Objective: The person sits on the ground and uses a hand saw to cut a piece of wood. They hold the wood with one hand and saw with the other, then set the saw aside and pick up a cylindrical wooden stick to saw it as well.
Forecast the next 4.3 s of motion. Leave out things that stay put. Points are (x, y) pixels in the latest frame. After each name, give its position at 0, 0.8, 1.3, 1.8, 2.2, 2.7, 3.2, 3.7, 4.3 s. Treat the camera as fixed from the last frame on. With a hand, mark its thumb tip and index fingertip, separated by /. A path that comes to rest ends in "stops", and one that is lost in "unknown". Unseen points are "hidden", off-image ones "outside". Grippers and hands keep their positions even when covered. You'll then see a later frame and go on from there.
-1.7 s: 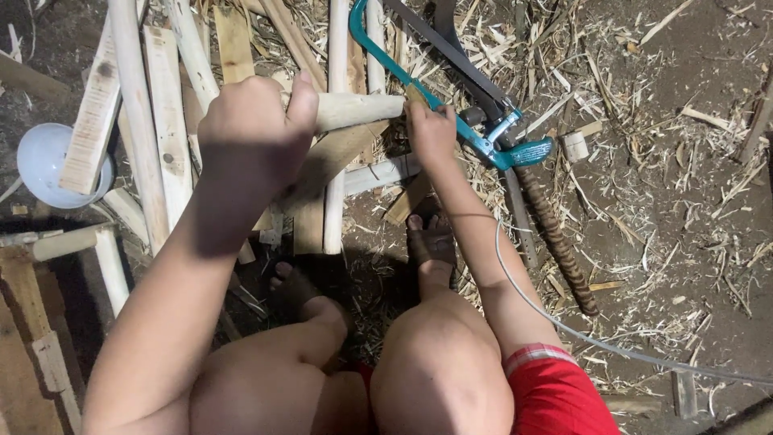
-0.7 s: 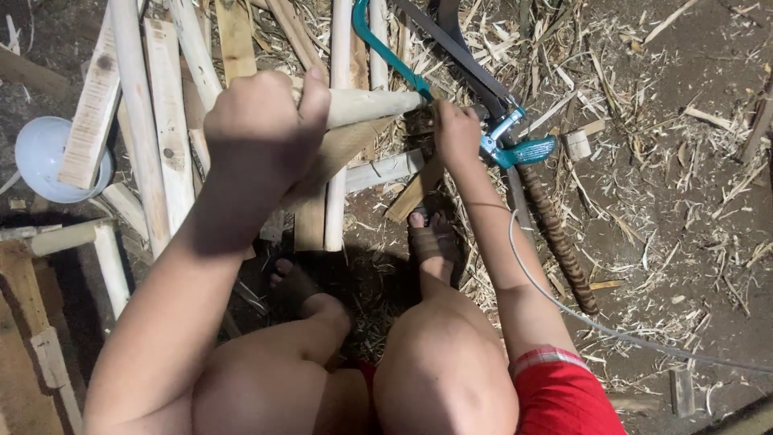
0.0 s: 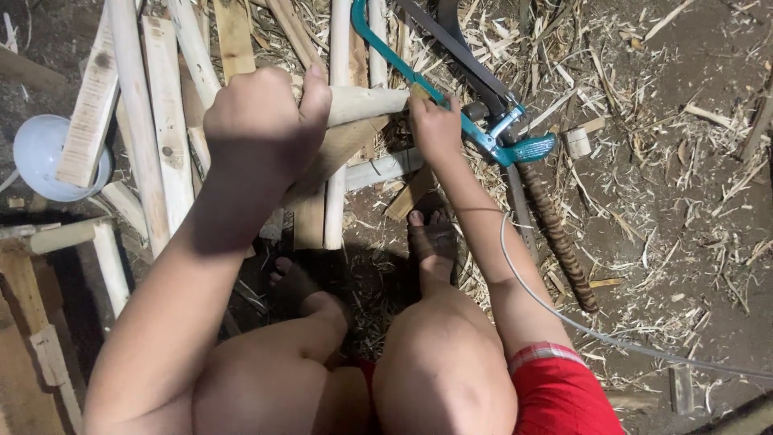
piece of tan sandpaper: (419, 93) (386, 81) (389, 80) (391, 66) (358, 74) (330, 53) (333, 49) (378, 80) (403, 72)
left hand: (314, 74)/(282, 118) (326, 79)/(298, 124) (328, 80)/(298, 117) (308, 67)/(293, 98) (311, 71)/(295, 107) (303, 69)/(291, 104) (305, 60)/(290, 94) (302, 59)/(284, 97) (308, 31)/(316, 89)
right hand: (414, 106)/(416, 92) (387, 111)/(379, 89) (384, 104)/(388, 101) (368, 122)/(383, 81) (379, 120)/(366, 96) (356, 105)/(342, 88) (374, 89)/(367, 74) (396, 108)/(387, 88) (414, 93)/(410, 80)

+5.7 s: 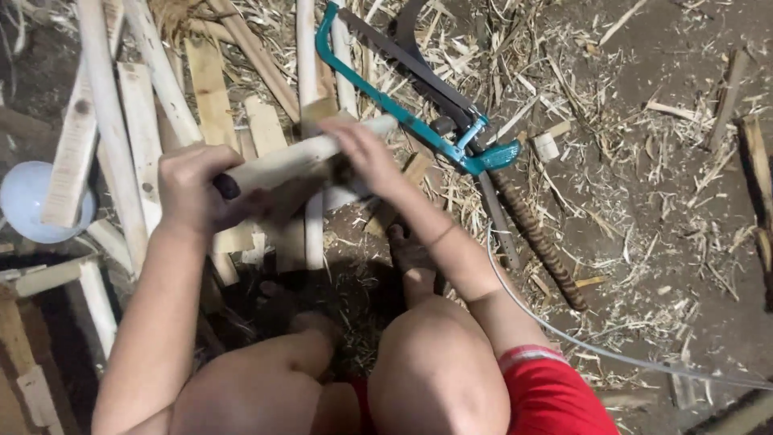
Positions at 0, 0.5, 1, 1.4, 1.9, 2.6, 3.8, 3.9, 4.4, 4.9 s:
pale round wooden stick: (302, 156) (306, 138) (330, 147) (322, 155) (333, 159) (309, 174) (346, 175) (349, 178) (353, 186) (355, 187)
piece of tan sandpaper: (319, 115) (388, 116) (381, 121) (316, 122) (331, 122) (395, 124) (405, 109) (406, 113) (396, 136) (385, 144)
left hand: (272, 182)/(235, 172) (256, 134)/(249, 125) (282, 133)/(272, 162) (275, 146)/(264, 176) (302, 170)/(276, 193) (250, 215)/(239, 167) (310, 234)/(283, 232) (311, 237)/(284, 237) (303, 249)/(278, 246) (308, 247)/(283, 248)
right hand: (344, 132)/(330, 119) (392, 131)/(387, 124) (396, 142)/(384, 133) (346, 150)/(330, 135) (355, 144)/(346, 133) (405, 140)/(404, 136) (404, 133)/(404, 122) (409, 144)/(403, 124) (402, 154)/(390, 142) (391, 162)/(380, 151)

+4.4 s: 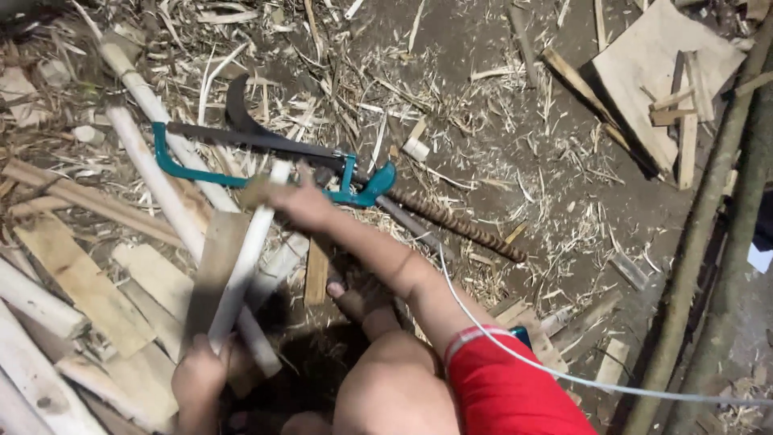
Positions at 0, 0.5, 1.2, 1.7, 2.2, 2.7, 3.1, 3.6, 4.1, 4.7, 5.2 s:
pale round wooden stick: (251, 251) (253, 252) (242, 242) (247, 233) (248, 242) (246, 240) (251, 235) (247, 239) (252, 250) stops
piece of tan sandpaper: (255, 192) (248, 204) (245, 172) (255, 169) (266, 145) (275, 142) (249, 212) (205, 280) (203, 288) (226, 262) (219, 263)
left hand: (229, 338)/(202, 349) (232, 334)/(208, 349) (221, 323)/(207, 334) (225, 313)/(205, 326) (227, 314)/(206, 329) (224, 308)/(208, 326) (224, 307)/(214, 324) (220, 303)/(237, 323) (231, 307)/(253, 336) (224, 303)/(254, 333) (230, 313)/(255, 335)
right hand: (269, 205)/(253, 200) (264, 217)/(248, 212) (271, 188)/(261, 171) (275, 186)/(264, 176) (283, 163)/(268, 150) (283, 166)/(280, 154) (270, 220)/(262, 221) (241, 281)/(230, 278) (225, 280)/(224, 282) (251, 258)/(252, 264) (248, 267)/(254, 269)

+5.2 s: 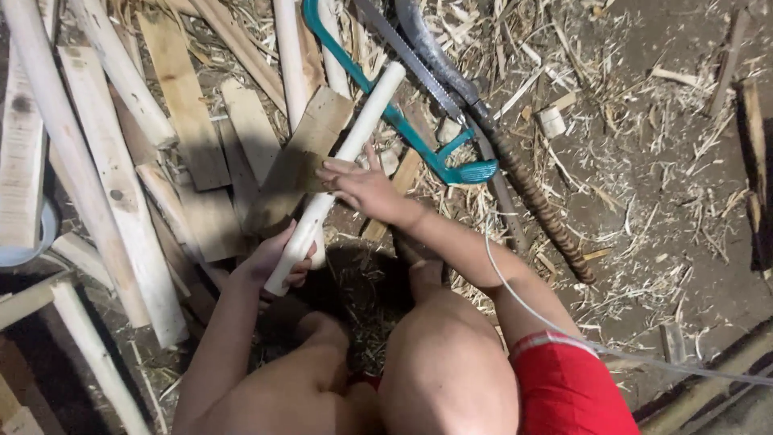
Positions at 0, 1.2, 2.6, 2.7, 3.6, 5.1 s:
pale round wooden stick: (337, 173) (302, 169) (318, 164) (319, 162) (319, 171) (317, 162)
piece of tan sandpaper: (307, 173) (323, 117) (350, 89) (322, 128) (355, 103) (302, 159)
left hand: (292, 221)/(309, 253) (240, 234)/(235, 231) (232, 224)/(257, 242) (226, 220)/(257, 250) (231, 231)/(255, 239) (231, 226)/(252, 245)
right hand: (334, 190)/(337, 192) (349, 141)/(342, 116) (364, 114)/(364, 93) (345, 150)/(338, 126) (372, 123)/(368, 103) (327, 172)/(329, 147)

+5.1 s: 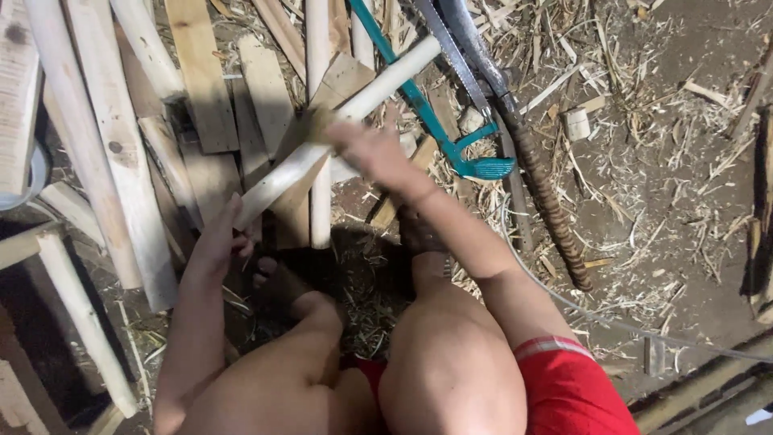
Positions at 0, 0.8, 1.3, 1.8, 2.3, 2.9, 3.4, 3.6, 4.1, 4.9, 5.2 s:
pale round wooden stick: (332, 130) (332, 137) (343, 134) (339, 127) (336, 135) (327, 137) (320, 160) (318, 160) (300, 170) (53, 185) (45, 207)
piece of tan sandpaper: (319, 126) (429, 54) (365, 91) (311, 156) (327, 136) (416, 28) (315, 129) (381, 35) (378, 51) (476, 138) (505, 125)
left hand: (234, 190)/(252, 213) (224, 192)/(243, 225) (276, 207)/(244, 206) (274, 208)/(240, 205) (281, 220)/(246, 218) (273, 235)/(245, 216) (237, 227)/(252, 258) (240, 224)/(253, 255) (255, 248)/(250, 272) (169, 274)/(173, 277) (148, 274)/(123, 287)
right hand: (344, 144)/(349, 116) (423, 83)/(424, 64) (380, 108)/(373, 92) (332, 168)/(317, 146) (349, 149)/(326, 127) (418, 56)/(421, 41) (342, 144)/(322, 123) (388, 67)/(391, 54) (394, 80)/(388, 80) (510, 102)/(498, 88) (537, 99)/(539, 96)

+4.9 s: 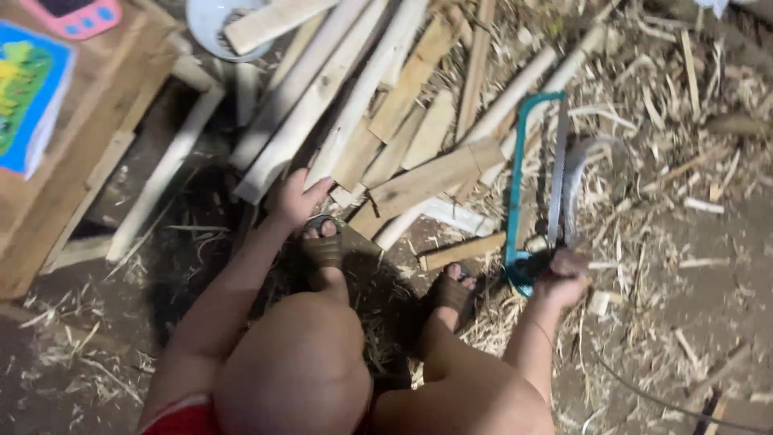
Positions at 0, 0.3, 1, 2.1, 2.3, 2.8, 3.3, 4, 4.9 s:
pale round wooden stick: (366, 85) (332, 88) (351, 91) (369, 91) stops
piece of tan sandpaper: (569, 262) (581, 272) (597, 263) (581, 289) stops
teal hacksaw: (537, 193) (537, 193) (537, 193) (534, 191) (571, 191) (511, 156) (490, 148) (483, 141) (491, 162)
short flat brown plank: (432, 179) (432, 179) (432, 179) (424, 168) (415, 172) (414, 177) (406, 175) (418, 172) (403, 169)
left hand: (331, 182)/(319, 187) (303, 172)/(277, 165) (326, 168)/(311, 154) (423, 186)/(445, 154) (412, 188)/(435, 161) (428, 184)/(432, 161) (434, 182)/(432, 153) (433, 185)/(434, 155) (418, 188)/(419, 163)
right hand: (591, 260)/(584, 249) (601, 275)/(599, 276) (587, 271)/(596, 271) (516, 259)/(529, 267) (555, 255)/(550, 262) (519, 220)/(504, 237) (501, 207)/(486, 227) (502, 207)/(487, 223) (515, 236)/(500, 254)

